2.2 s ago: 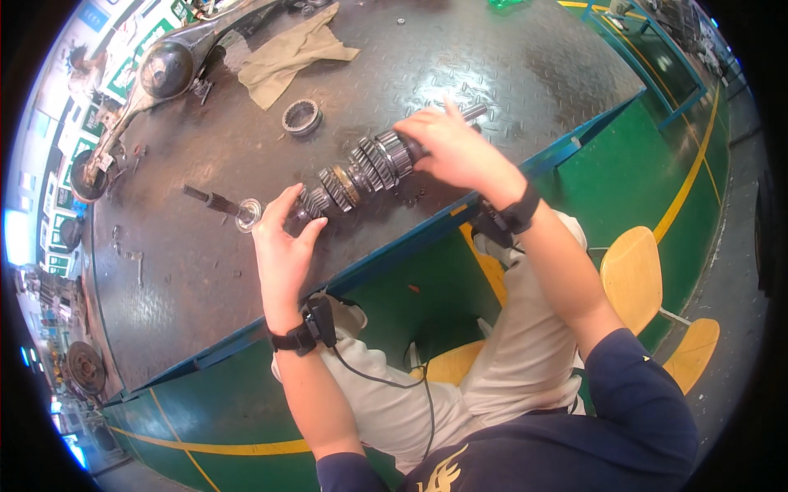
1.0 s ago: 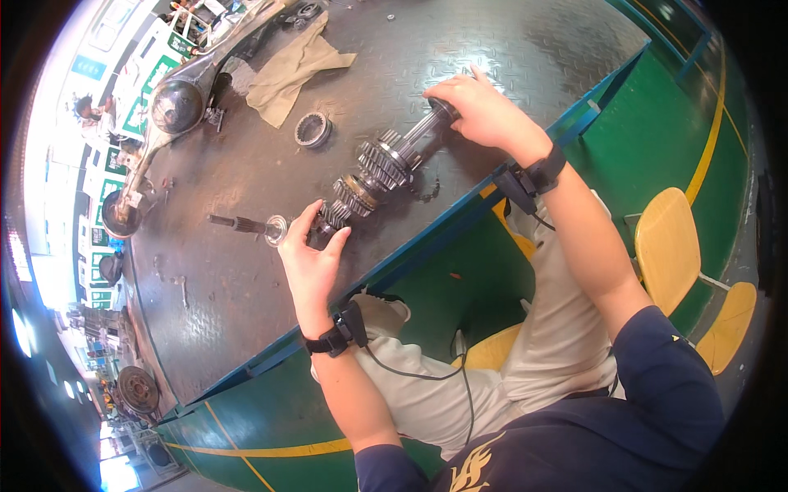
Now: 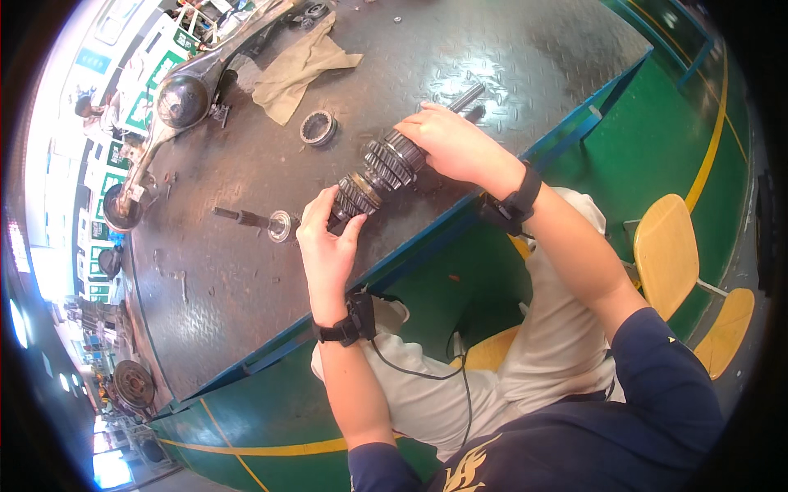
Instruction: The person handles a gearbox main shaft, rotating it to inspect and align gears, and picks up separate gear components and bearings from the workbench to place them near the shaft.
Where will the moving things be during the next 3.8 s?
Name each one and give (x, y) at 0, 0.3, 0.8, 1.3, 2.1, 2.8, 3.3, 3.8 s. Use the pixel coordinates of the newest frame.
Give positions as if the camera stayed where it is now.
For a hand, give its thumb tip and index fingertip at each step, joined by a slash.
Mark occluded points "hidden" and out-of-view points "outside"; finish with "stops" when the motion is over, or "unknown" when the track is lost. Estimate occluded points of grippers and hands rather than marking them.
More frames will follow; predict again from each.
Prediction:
gearbox main shaft with gears: (387, 166) (386, 165) (384, 166) (386, 162) (380, 168) (366, 182) (365, 181) (384, 175)
dark metal sleeve collar: (417, 143) (419, 141) (412, 142) (454, 105) (410, 140) (397, 153) (397, 150) (454, 113)
left hand: (361, 217)/(336, 187) (361, 219)/(333, 186) (357, 218)/(329, 187) (347, 231)/(320, 200) (359, 224)/(332, 191) (342, 238)/(319, 203) (338, 236)/(317, 202) (348, 232)/(324, 201)
right hand: (425, 146)/(401, 136) (428, 148)/(400, 134) (423, 146)/(399, 134) (465, 117)/(438, 89) (417, 145)/(391, 134) (394, 162)/(391, 158) (403, 158)/(396, 149) (467, 114)/(447, 106)

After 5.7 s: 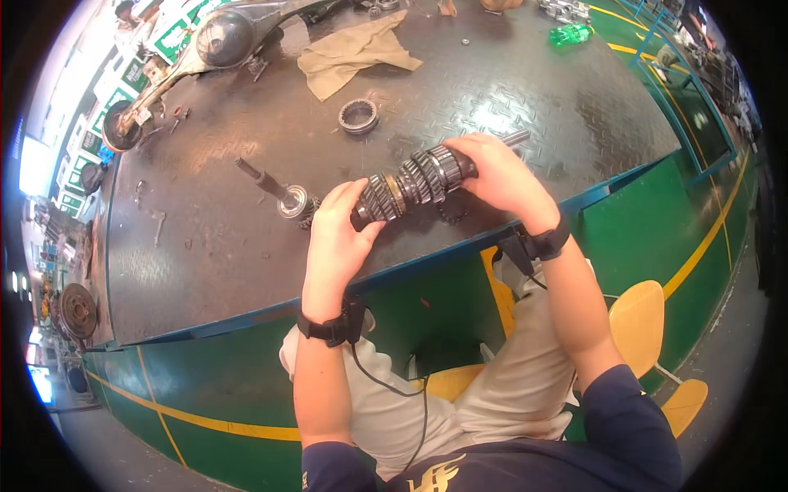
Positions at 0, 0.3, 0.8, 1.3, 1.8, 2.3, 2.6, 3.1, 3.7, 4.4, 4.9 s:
dark metal sleeve collar: (462, 162) (494, 153) (462, 163) (484, 154) (461, 164) (472, 157) (490, 150) (462, 161) (477, 156) (465, 161) (493, 150)
left hand: (378, 225)/(364, 183) (365, 233)/(350, 190) (382, 230)/(367, 186) (365, 234)/(351, 190) (371, 230)/(355, 187) (372, 231)/(356, 189) (367, 233)/(351, 191) (381, 225)/(365, 182) (369, 231)/(354, 187) (382, 222)/(368, 179) (366, 229)/(352, 185)
right hand: (469, 179)/(450, 146) (496, 171)/(483, 136) (468, 177)/(444, 153) (488, 171)/(472, 138) (466, 178)/(446, 150) (475, 177)/(458, 142) (493, 169)/(477, 135) (470, 176)/(447, 151) (483, 173)/(465, 141) (468, 177)/(446, 146) (495, 167)/(481, 136)

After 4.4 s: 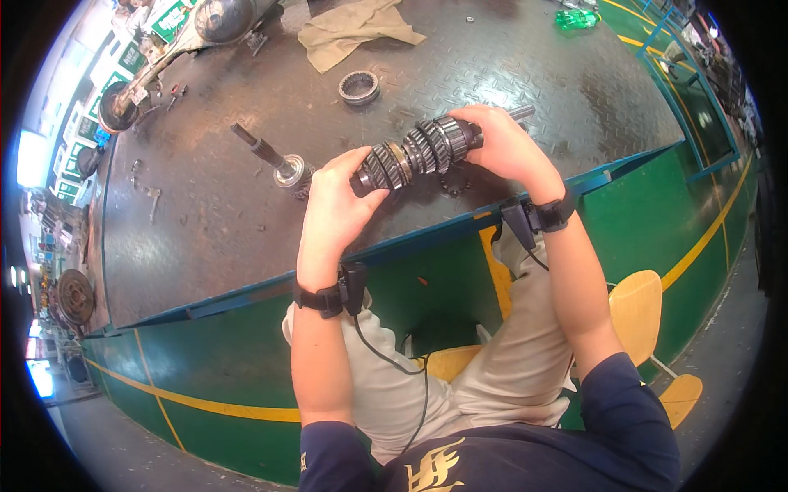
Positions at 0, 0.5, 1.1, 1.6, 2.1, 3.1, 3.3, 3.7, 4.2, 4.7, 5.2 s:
short input shaft with gear and bearing: (278, 162) (278, 162) (278, 162) (278, 162) (279, 163) (272, 186) (290, 192) (296, 192) (302, 183) (297, 178) (305, 180)
dark metal sleeve collar: (469, 134) (498, 125) (466, 135) (471, 134) (473, 136) (465, 138) (468, 138) (468, 137) (469, 137) (461, 137) (455, 141)
left hand: (383, 193)/(370, 148) (366, 200)/(353, 154) (384, 191)/(371, 147) (294, 180)/(279, 172) (318, 175)/(285, 159) (307, 176)/(293, 167) (315, 179)/(308, 177) (323, 176)/(319, 175) (330, 165)/(324, 165) (317, 163)/(319, 156) (307, 163)/(314, 156)
right hand: (472, 150)/(451, 118) (500, 142)/(486, 110) (471, 148)/(452, 117) (469, 151)/(453, 116) (470, 151)/(453, 115) (468, 148)/(450, 112) (469, 150)/(452, 113) (466, 155)/(447, 115) (467, 159)/(451, 116) (463, 149)/(450, 117) (460, 149)/(442, 131)

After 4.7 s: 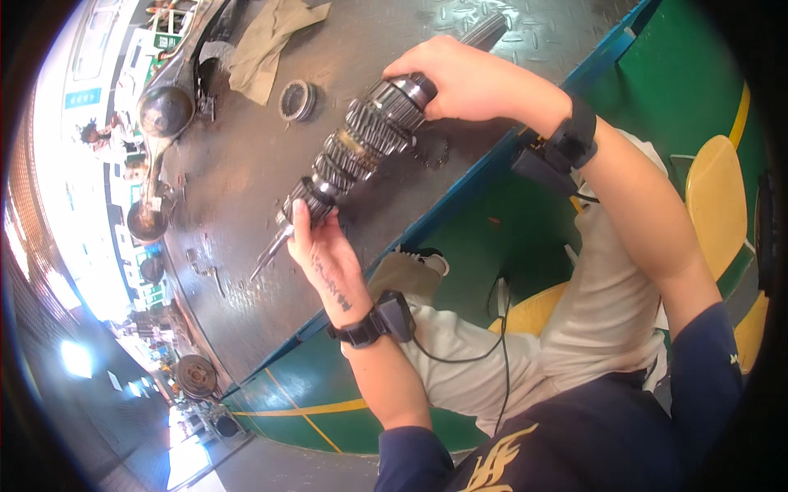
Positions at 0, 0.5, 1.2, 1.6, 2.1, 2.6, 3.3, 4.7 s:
gearbox main shaft with gears: (377, 127) (370, 135) (380, 128) (388, 124) (398, 111) (392, 114) (393, 112) (386, 123)
short input shaft with gear and bearing: (287, 226) (295, 223) (293, 216) (306, 208) (314, 206) (319, 203) (320, 203) (320, 213)
dark metal sleeve collar: (416, 90) (412, 99) (420, 92) (430, 87) (436, 72) (429, 73) (431, 72) (425, 78)
left hand: (293, 205)/(296, 193) (284, 212)/(292, 196) (296, 196)/(298, 189) (316, 196)/(322, 186) (325, 200)/(350, 191) (338, 214)/(342, 218) (328, 212)/(315, 196) (326, 224)/(311, 207)
right hand: (426, 101)/(390, 77) (423, 103)/(391, 97) (429, 109)/(390, 84) (434, 108)/(394, 76) (444, 101)/(399, 70) (441, 101)/(392, 70) (442, 100)/(392, 72) (447, 93)/(400, 66)

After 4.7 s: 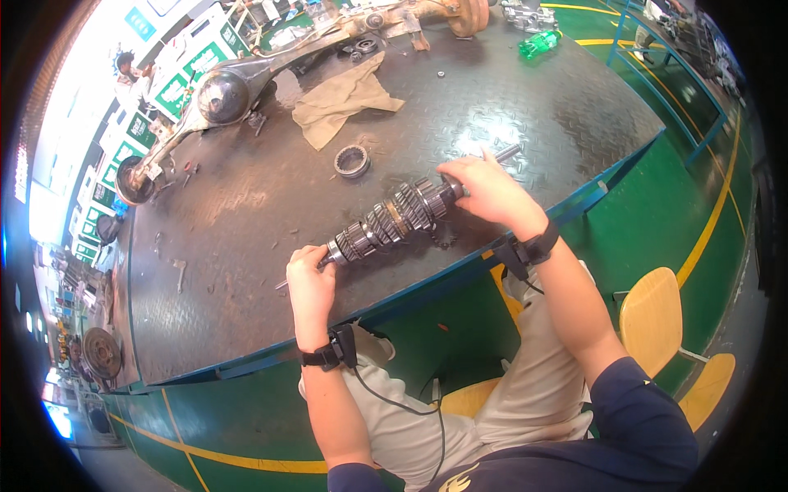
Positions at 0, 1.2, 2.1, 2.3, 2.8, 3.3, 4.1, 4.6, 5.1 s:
dark metal sleeve collar: (452, 187) (460, 176) (452, 197) (451, 197) (456, 196) (462, 197) (447, 202) (443, 201) (461, 195)
right hand: (462, 202)/(440, 172) (469, 189)/(447, 165) (461, 199)/(441, 186) (459, 206)/(439, 187) (461, 211)/(441, 182) (470, 211)/(450, 182) (451, 211)/(439, 195) (449, 211)/(435, 193) (464, 203)/(451, 187)

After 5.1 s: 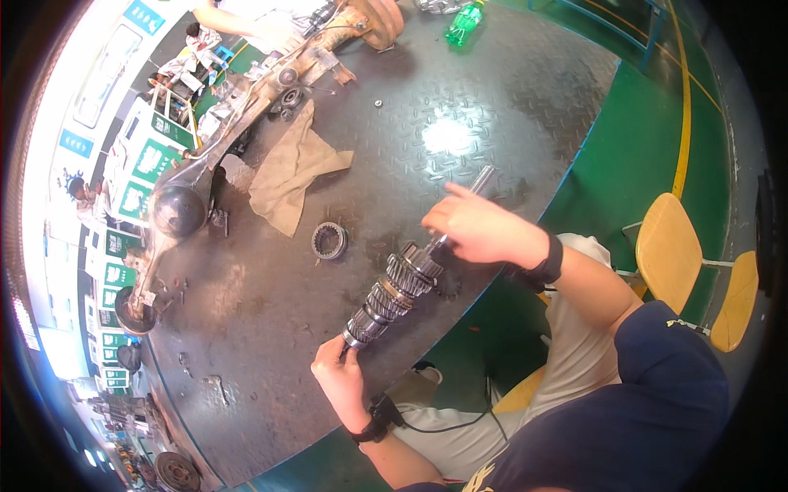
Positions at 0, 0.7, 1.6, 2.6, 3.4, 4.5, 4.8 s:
dark metal sleeve collar: (447, 234) (423, 244) (458, 189) (445, 213) (423, 239) (422, 240) (466, 181)
right hand: (453, 240)/(433, 231) (436, 246)/(418, 236) (469, 203)/(447, 187) (453, 230)/(428, 214) (437, 253)/(405, 231) (436, 254)/(407, 236) (476, 198)/(452, 180)

